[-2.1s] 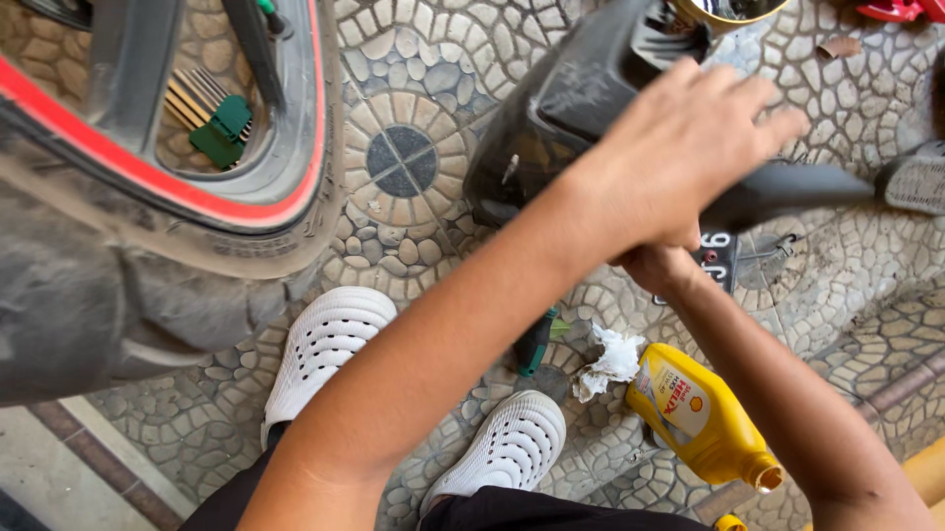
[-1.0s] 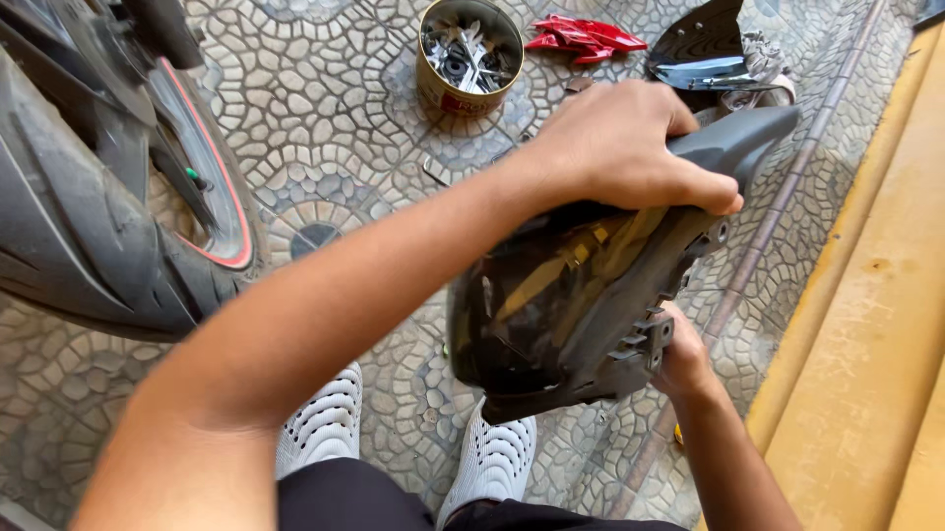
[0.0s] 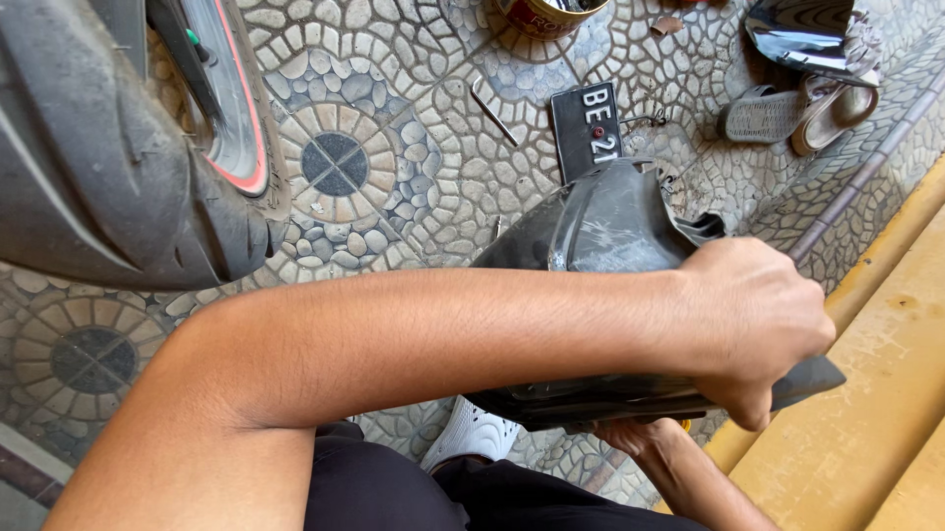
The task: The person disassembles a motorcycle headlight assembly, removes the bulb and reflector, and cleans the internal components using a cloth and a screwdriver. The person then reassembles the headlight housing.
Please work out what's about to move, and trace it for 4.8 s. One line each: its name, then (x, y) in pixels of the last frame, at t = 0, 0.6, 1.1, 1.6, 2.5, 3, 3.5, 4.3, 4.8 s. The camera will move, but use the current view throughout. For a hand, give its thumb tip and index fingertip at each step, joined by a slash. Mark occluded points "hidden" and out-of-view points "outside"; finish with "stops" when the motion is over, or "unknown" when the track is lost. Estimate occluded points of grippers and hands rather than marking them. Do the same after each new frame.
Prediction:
black motorcycle headlight assembly: (620, 295) (623, 295) (621, 322) (601, 319) (583, 311) (585, 326) (604, 304) (587, 331) (601, 336)
left hand: (740, 406)/(749, 354) (715, 414)/(729, 354) (696, 431)/(707, 366) (707, 408)/(698, 335) (705, 421)/(700, 357) (719, 403)/(702, 337) (690, 432)/(705, 374) (766, 343)/(730, 287) (792, 328)/(759, 270)
right hand: (618, 355)/(582, 369) (613, 348)/(573, 359) (591, 360)/(577, 386) (589, 382)/(574, 387) (570, 360)/(550, 363) (608, 361)/(558, 351) (583, 362)/(557, 375) (601, 403)/(591, 387) (633, 405)/(614, 382)

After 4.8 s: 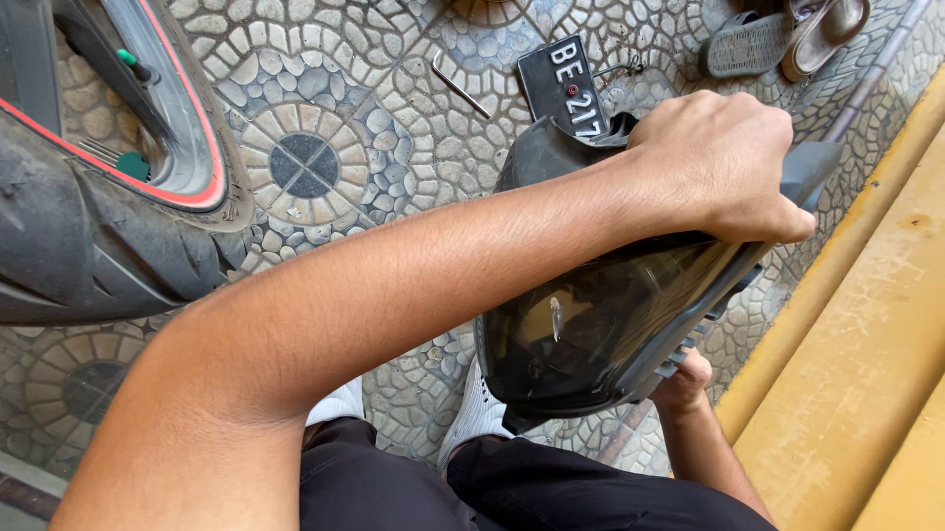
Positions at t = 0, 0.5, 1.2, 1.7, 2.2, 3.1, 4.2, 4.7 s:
black motorcycle headlight assembly: (613, 280) (610, 259) (574, 252) (543, 201) (515, 175) (498, 183) (485, 202) (485, 201)
crumpled white tissue: hidden hidden hidden (638, 278) (638, 278) (590, 281) (524, 265) (533, 257)
round black rubber dust cover: hidden hidden hidden (576, 219) (549, 197) (536, 202) (524, 212) (524, 212)
left hand: (796, 227)/(756, 172) (797, 290)/(770, 225) (704, 295)/(681, 221) (540, 317)/(530, 256) (531, 314)/(541, 280) (504, 297)/(530, 292) (505, 306)/(533, 303) (501, 304)/(531, 306)
right hand: (670, 347)/(645, 326) (674, 336)/(637, 299) (614, 295)/(582, 286) (549, 295)/(546, 291) (546, 291)/(540, 283) (569, 287)/(566, 271) (500, 276)/(498, 279) (509, 272)/(506, 272)

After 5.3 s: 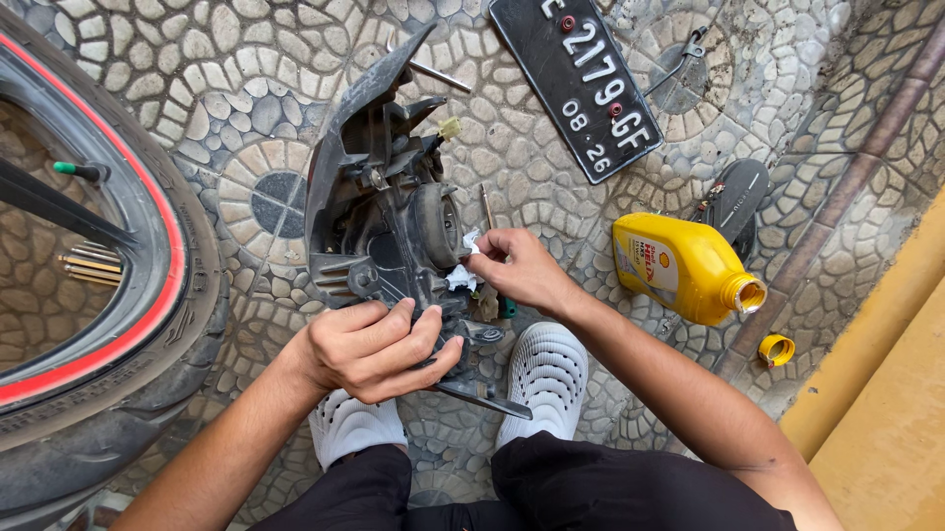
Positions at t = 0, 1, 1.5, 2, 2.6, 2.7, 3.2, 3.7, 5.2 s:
black motorcycle headlight assembly: (387, 229) (383, 224) (386, 225) (384, 225) (390, 234) (389, 231) (400, 220) (406, 206) (395, 219)
crumpled white tissue: (465, 265) (472, 272) (474, 271) (481, 274) (492, 279) (492, 278) (501, 270) (503, 270) (483, 255)
round black rubber dust cover: (439, 224) (439, 225) (440, 224) (441, 226) (448, 228) (447, 227) (454, 217) (455, 209) (548, 192)
left hand: (432, 335)/(455, 335) (425, 337)/(453, 340) (425, 339)/(454, 340) (420, 341)/(451, 341) (422, 350)/(449, 344) (421, 351)/(448, 344) (419, 341)/(447, 341) (443, 370)/(446, 332) (380, 379)/(424, 343)
right hand: (469, 262)/(474, 267) (467, 262)/(478, 277) (466, 261)/(476, 271) (471, 269)/(478, 245) (493, 257)/(487, 251) (500, 250)/(491, 248) (492, 236)/(504, 231) (489, 233)/(502, 228) (504, 250)/(509, 241)

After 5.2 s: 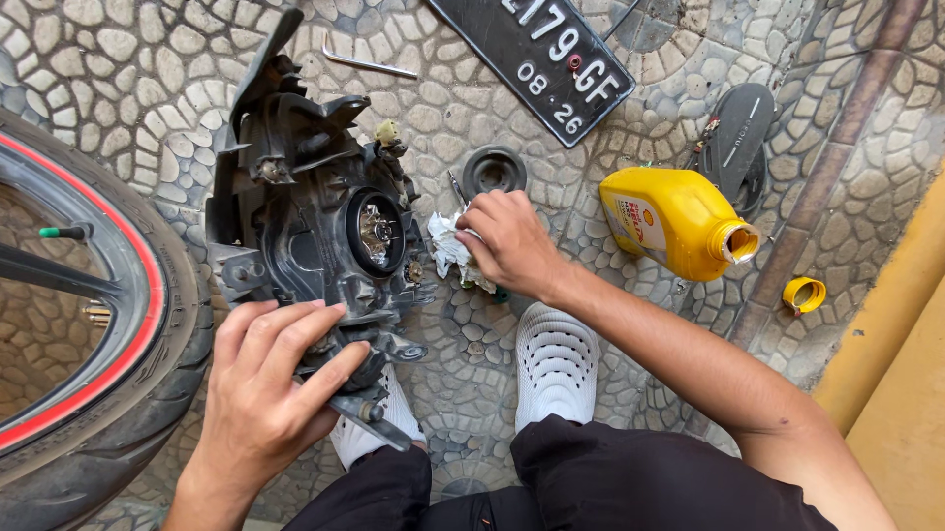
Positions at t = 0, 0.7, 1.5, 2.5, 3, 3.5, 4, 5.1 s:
black motorcycle headlight assembly: (313, 224) (307, 190) (375, 278) (441, 246) (439, 226) (392, 200) (358, 145) (378, 245)
left hand: (327, 385)/(358, 343) (416, 338)/(363, 329) outside (286, 444)/(107, 408) (296, 443)/(110, 400) (298, 304)/(219, 240) (248, 179)/(190, 130) (332, 510)/(191, 380)
right hand: (462, 239)/(465, 229) (430, 221)/(420, 204) (565, 243)/(485, 227) (601, 246)/(519, 208) (602, 241)/(520, 221) (517, 207)/(472, 182) (483, 180)/(461, 161) (547, 179)/(528, 213)

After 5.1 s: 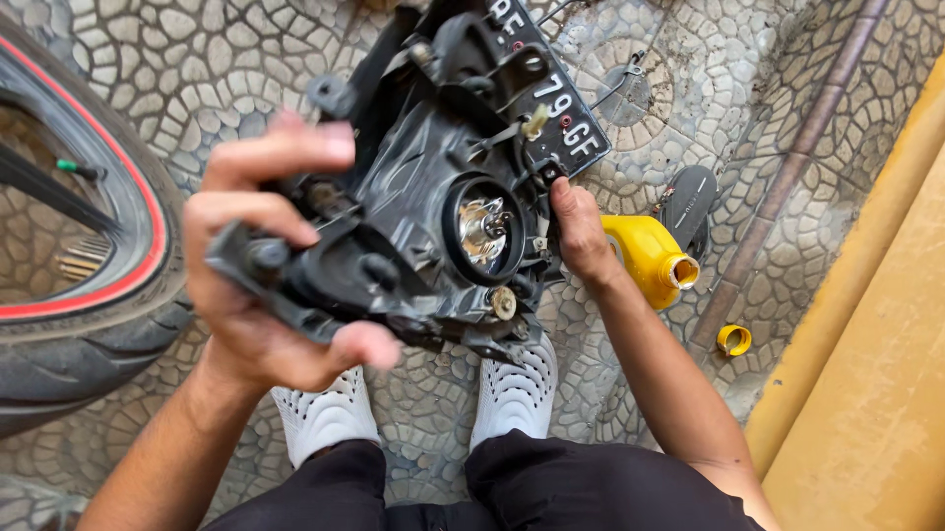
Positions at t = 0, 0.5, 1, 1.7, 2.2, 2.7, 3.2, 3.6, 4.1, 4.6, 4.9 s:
black motorcycle headlight assembly: (421, 199) (392, 251) (401, 254) (397, 234) (362, 233) (364, 237) (373, 245) (385, 232) (384, 199) (383, 211) (386, 213)
left hand: (394, 345)/(301, 214) (289, 322)/(206, 265) (396, 378)/(277, 358) (376, 349)/(254, 343) (347, 401)/(203, 381) (356, 425)/(227, 403) (367, 445)/(292, 429) (441, 429)/(349, 425) (427, 320)/(366, 316) (439, 320)/(394, 318) (442, 332)/(403, 325)
right hand: (557, 187)/(535, 222) (529, 213)/(515, 259) (528, 219)/(505, 224) (525, 233)/(524, 211) (522, 262)/(521, 247) (508, 296)/(505, 272) (493, 291)/(500, 286) (476, 281)/(488, 282) (468, 266)/(465, 256) (446, 277)/(459, 285) (445, 273)/(460, 283)

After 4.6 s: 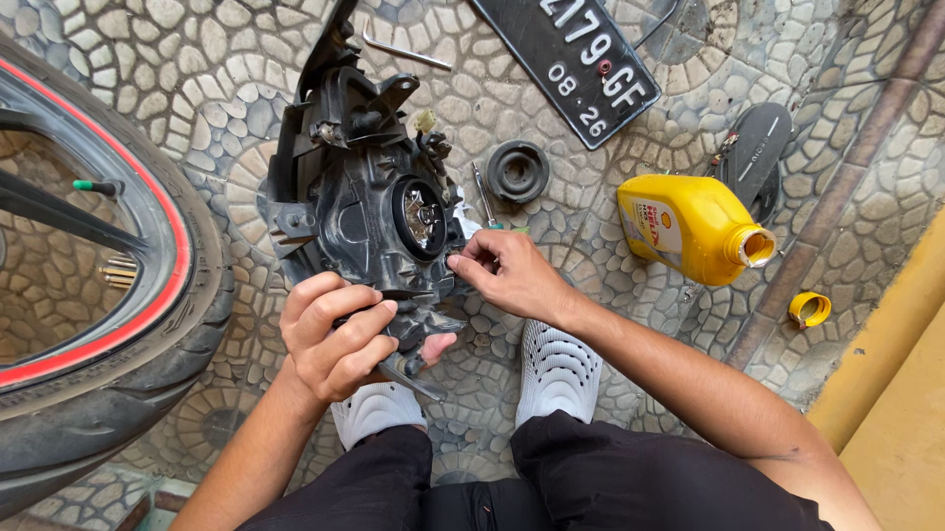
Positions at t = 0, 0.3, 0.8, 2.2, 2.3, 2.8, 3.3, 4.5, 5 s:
black motorcycle headlight assembly: (366, 214) (371, 213) (374, 218) (371, 215) (372, 217) (378, 219) (386, 226) stops
left hand: (441, 332)/(388, 342) (447, 343)/(400, 347) (455, 348)/(405, 355) (451, 346)/(400, 352) (452, 350)/(403, 356) (452, 352)/(404, 358) (452, 358)/(410, 366) (454, 347)/(413, 357) (443, 348)/(418, 357)
right hand: (453, 265)/(469, 270) (453, 259)/(471, 267) (454, 268)/(477, 274) (459, 256)/(473, 275) (457, 266)/(479, 277) (460, 269)/(482, 274) (463, 273)/(487, 291) (466, 277)/(485, 269) (463, 270)/(481, 281)

